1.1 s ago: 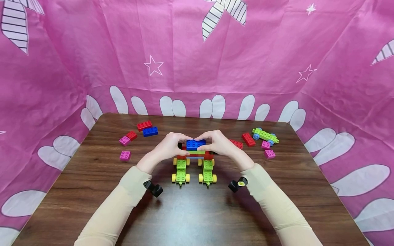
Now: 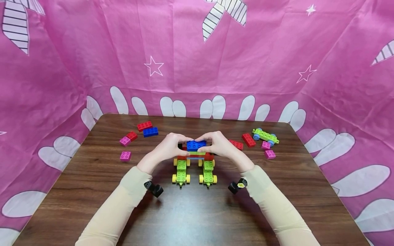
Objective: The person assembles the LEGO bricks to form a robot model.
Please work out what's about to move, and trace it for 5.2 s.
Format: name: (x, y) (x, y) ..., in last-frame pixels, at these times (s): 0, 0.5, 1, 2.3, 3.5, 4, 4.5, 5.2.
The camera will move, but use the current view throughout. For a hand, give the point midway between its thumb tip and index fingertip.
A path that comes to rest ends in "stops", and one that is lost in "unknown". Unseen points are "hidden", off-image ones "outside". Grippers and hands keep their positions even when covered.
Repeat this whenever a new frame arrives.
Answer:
left hand: (196, 149) (197, 149) (196, 148) (173, 125) (158, 131) (157, 132) (157, 132) (160, 132)
right hand: (200, 147) (200, 147) (200, 147) (208, 147) stops

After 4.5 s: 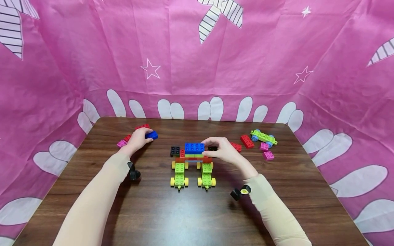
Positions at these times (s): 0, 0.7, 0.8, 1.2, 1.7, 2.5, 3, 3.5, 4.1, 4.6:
blue 2x4 brick: (151, 135) (155, 135) (157, 133) (168, 128) (181, 129) (192, 138) (193, 141) (194, 141) stops
left hand: (155, 135) (158, 134) (160, 133) (172, 128) (187, 130) (199, 139) (197, 141) (193, 142) stops
right hand: (205, 150) (206, 150) (205, 150) (205, 148) (204, 139) (202, 138) (204, 141) (205, 142) stops

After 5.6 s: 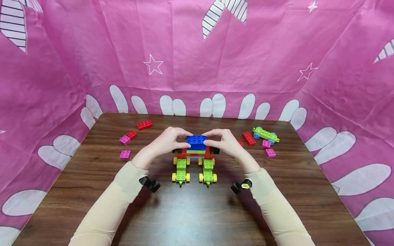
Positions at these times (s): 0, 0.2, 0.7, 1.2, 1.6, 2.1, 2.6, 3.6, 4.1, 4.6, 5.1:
left hand: (195, 142) (195, 142) (195, 142) (195, 142) (195, 143) (195, 142) (194, 142) (166, 126) (154, 125) (149, 125) (150, 126)

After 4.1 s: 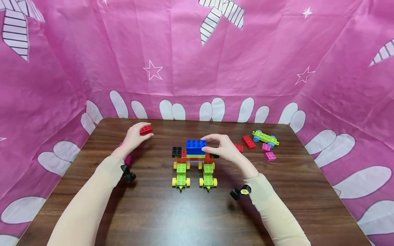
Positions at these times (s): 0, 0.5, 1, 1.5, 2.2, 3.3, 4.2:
red 2x4 brick: (145, 129) (145, 129) (146, 129) (147, 130) (150, 133) (159, 125) (179, 133)
left hand: (153, 129) (149, 129) (150, 130) (149, 131) (152, 134) (164, 125) (186, 135)

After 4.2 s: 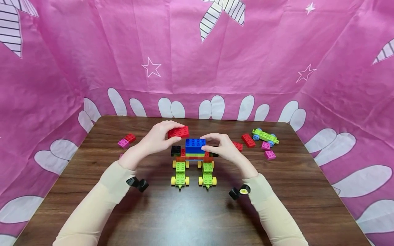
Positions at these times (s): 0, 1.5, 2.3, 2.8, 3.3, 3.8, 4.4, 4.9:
red 2x4 brick: (178, 133) (186, 140) stops
left hand: (186, 134) (194, 142) (194, 142) (194, 142) (194, 142) (193, 142) (194, 142) (197, 141)
right hand: (205, 144) (204, 144) (205, 144) (204, 144) (205, 143) (204, 143) (208, 141) (222, 135)

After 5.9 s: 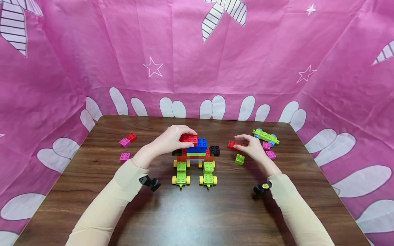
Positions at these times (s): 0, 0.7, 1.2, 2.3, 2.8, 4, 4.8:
red 2x4 brick: (235, 145) (235, 144) (236, 144) (233, 142) (230, 135) (210, 134) (207, 137)
right hand: (239, 142) (239, 144) (238, 144) (236, 142) (231, 135) (210, 136) (206, 139)

